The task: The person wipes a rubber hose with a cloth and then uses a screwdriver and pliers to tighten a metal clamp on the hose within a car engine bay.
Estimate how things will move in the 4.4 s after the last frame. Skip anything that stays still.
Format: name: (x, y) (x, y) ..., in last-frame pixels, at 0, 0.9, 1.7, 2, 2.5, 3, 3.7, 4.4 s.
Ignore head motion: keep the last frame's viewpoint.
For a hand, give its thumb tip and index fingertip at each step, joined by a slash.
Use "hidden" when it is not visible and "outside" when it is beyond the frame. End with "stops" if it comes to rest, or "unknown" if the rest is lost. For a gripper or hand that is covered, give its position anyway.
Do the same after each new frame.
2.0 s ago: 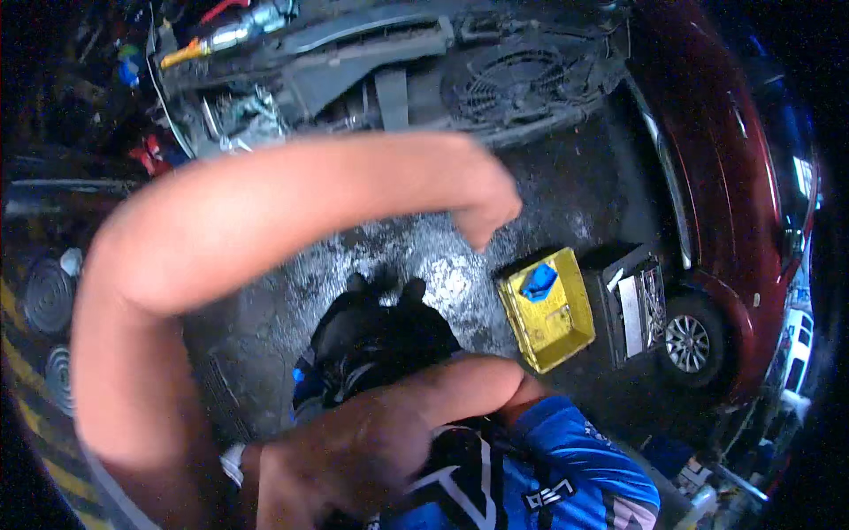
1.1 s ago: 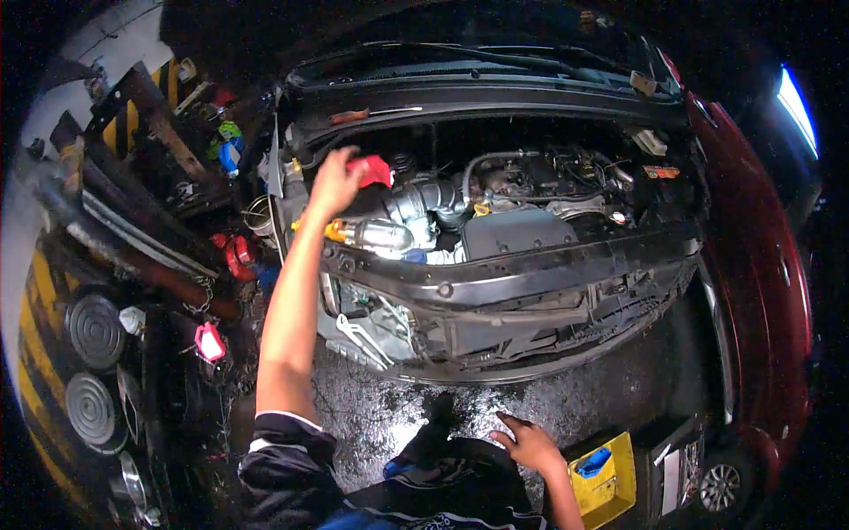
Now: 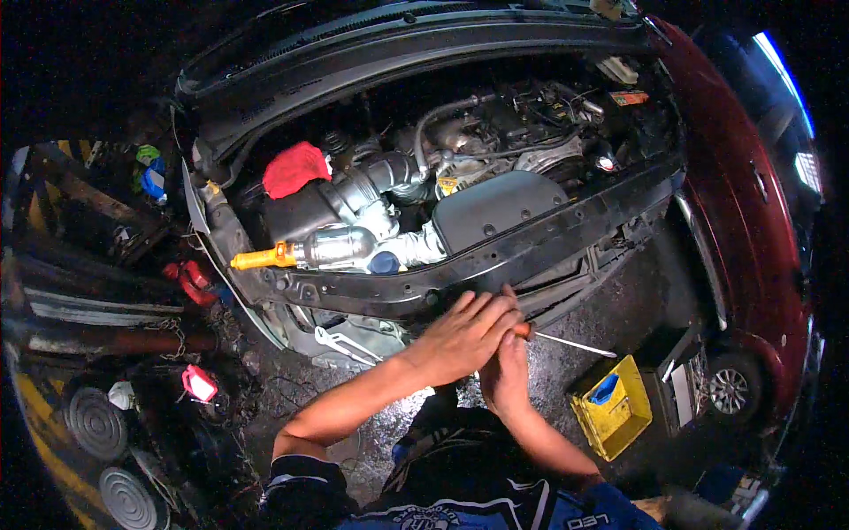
orange-handled screwdriver: (533, 333) (591, 407) (551, 387) (517, 376) (499, 375) (494, 368) (494, 357) (499, 355)
red cloth: (296, 170) (292, 181) (405, 362) (405, 357) (412, 362) (417, 365) (421, 378) (421, 378)
metal pliers: (538, 397) (562, 415) (541, 400) hidden hidden hidden hidden hidden
black rubber hose with clamp: hidden hidden (466, 345) (466, 345) (466, 345) (466, 345) (466, 345) (467, 326)
left hand: (492, 326)/(505, 305) (299, 200)/(268, 195) (416, 352)/(395, 347) (411, 343)/(398, 339) (418, 352)/(410, 346) (412, 351)/(406, 345) (469, 343)/(465, 333) (473, 328)/(459, 317)
right hand: (508, 332)/(501, 296) (585, 400)/(574, 400) (546, 388)/(542, 389) (518, 374)/(517, 360) (500, 372)/(498, 354) (494, 365)/(493, 347) (489, 353)/(490, 339) (496, 350)/(499, 337)

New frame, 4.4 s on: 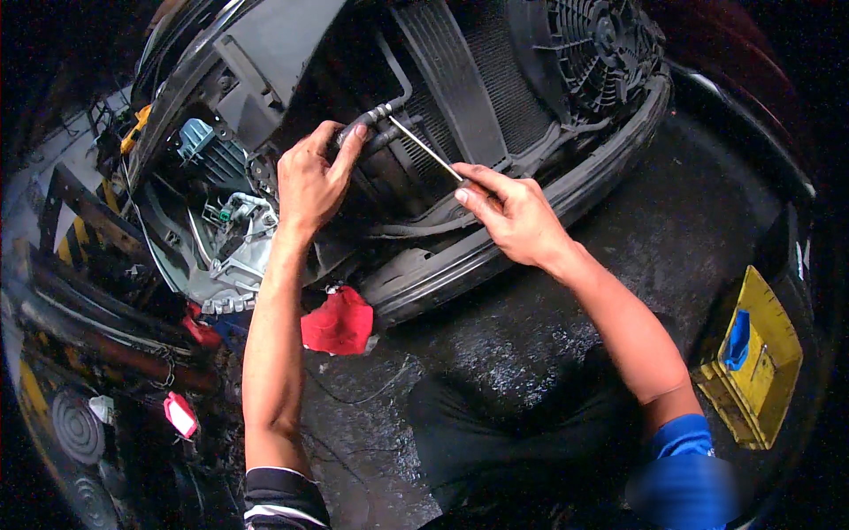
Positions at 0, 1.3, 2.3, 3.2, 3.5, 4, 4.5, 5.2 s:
orange-handled screwdriver: (458, 178) (463, 163) (461, 166) (457, 155) (462, 144) (457, 161) (462, 147) (465, 139)
right hand: (460, 191)/(456, 163) (471, 177)/(464, 151) (469, 175)/(461, 153) (470, 168)/(458, 144) (479, 159)/(466, 137) (464, 171)/(458, 152) (476, 161)/(465, 137) (475, 152)/(468, 132)

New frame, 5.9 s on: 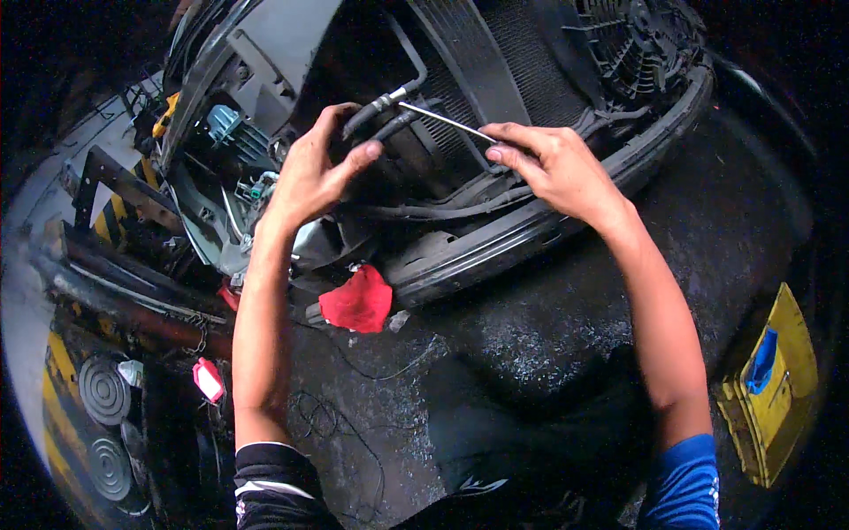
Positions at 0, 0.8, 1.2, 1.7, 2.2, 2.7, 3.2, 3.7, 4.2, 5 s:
orange-handled screwdriver: (486, 136) (478, 132) (481, 126) (481, 122) (479, 127) (471, 123) (472, 129) (590, 110) (486, 82) (445, 92)
left hand: (372, 133)/(354, 118) (387, 108)/(357, 118) (383, 111)/(360, 118) (376, 111)/(346, 130) (378, 113)/(355, 125) (373, 115)/(354, 125) (361, 112)/(354, 120) (296, 134)/(309, 121) (395, 92)/(377, 94) (409, 66)/(377, 98)
right hand: (493, 149)/(488, 126) (484, 142)/(481, 121) (490, 144)/(483, 115) (492, 137)/(485, 111) (483, 141)/(483, 121) (478, 138)/(472, 109) (475, 142)/(482, 127) (598, 122)/(597, 105) (452, 102)/(465, 92) (409, 104)/(417, 97)

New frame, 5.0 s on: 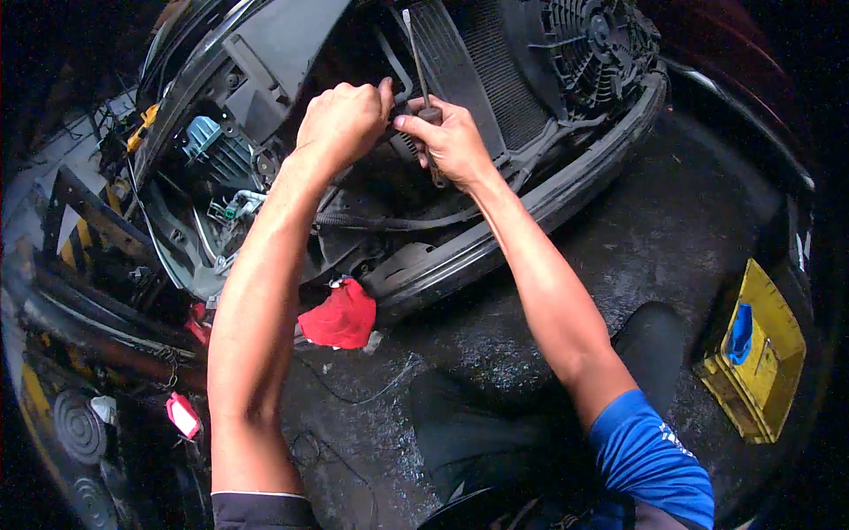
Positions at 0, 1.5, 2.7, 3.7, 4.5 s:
orange-handled screwdriver: (427, 106) (424, 109) (434, 105) (232, 252) (234, 266)
metal pliers: (436, 172) (427, 178) (444, 168) (260, 271) (247, 277)
left hand: (394, 81)/(361, 113) (380, 74)/(352, 105) (296, 259)/(291, 251) (391, 475)/(396, 476) (333, 382)/(343, 383)
right hand: (394, 117)/(399, 111) (392, 119)/(398, 113) (399, 116)/(408, 104) (240, 266)/(235, 249) (432, 44)/(420, 55)

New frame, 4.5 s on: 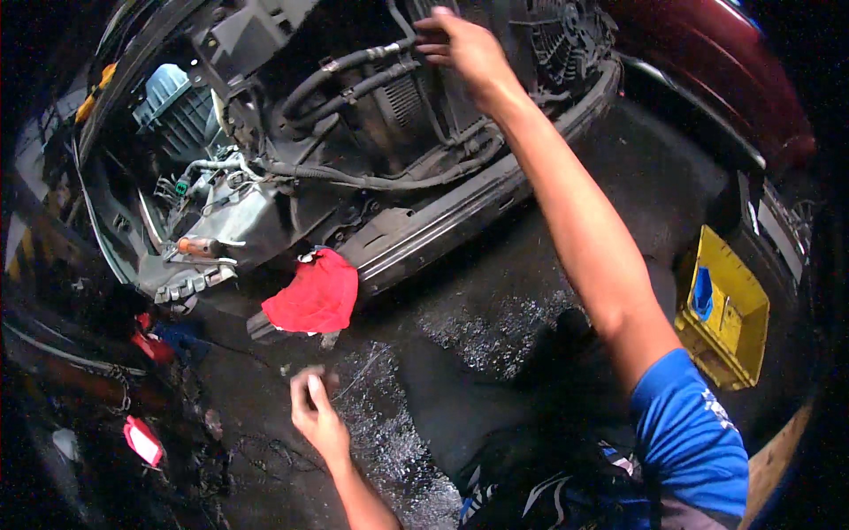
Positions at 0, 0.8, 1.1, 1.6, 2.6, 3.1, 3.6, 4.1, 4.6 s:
black rubber hose with clamp: (332, 68) (332, 68) (332, 68) (332, 68) (332, 68) (332, 68) (332, 68) (364, 63) (343, 66)
left hand: (317, 372)/(327, 372) (362, 345)/(351, 337) (413, 470)/(398, 472) (418, 422)/(397, 426) (443, 396)/(417, 390) (440, 398)/(413, 393) (417, 381)/(396, 376) (376, 70)/(364, 42) (353, 67)/(338, 55)
right hand: (437, 4)/(417, 18) (403, 30)/(384, 51) (394, 35)/(382, 58) (394, 37)/(385, 58) (410, 33)/(390, 42) (410, 34)/(395, 36) (403, 37)/(383, 45) (390, 41)/(383, 54) (382, 41)/(382, 57)

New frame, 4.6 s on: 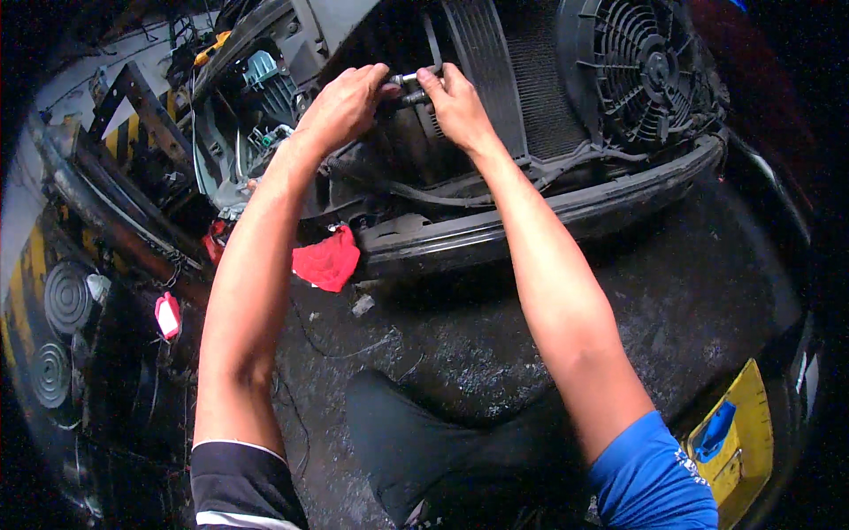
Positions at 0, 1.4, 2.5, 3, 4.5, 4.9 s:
red cloth: (326, 260) (326, 260) (326, 260) (326, 260) (382, 76) (400, 81)
left hand: (391, 86)/(384, 72) (391, 89)/(385, 72) (394, 79)/(378, 81) (398, 82)/(380, 87) (357, 103)/(365, 62) (401, 86)/(392, 67)

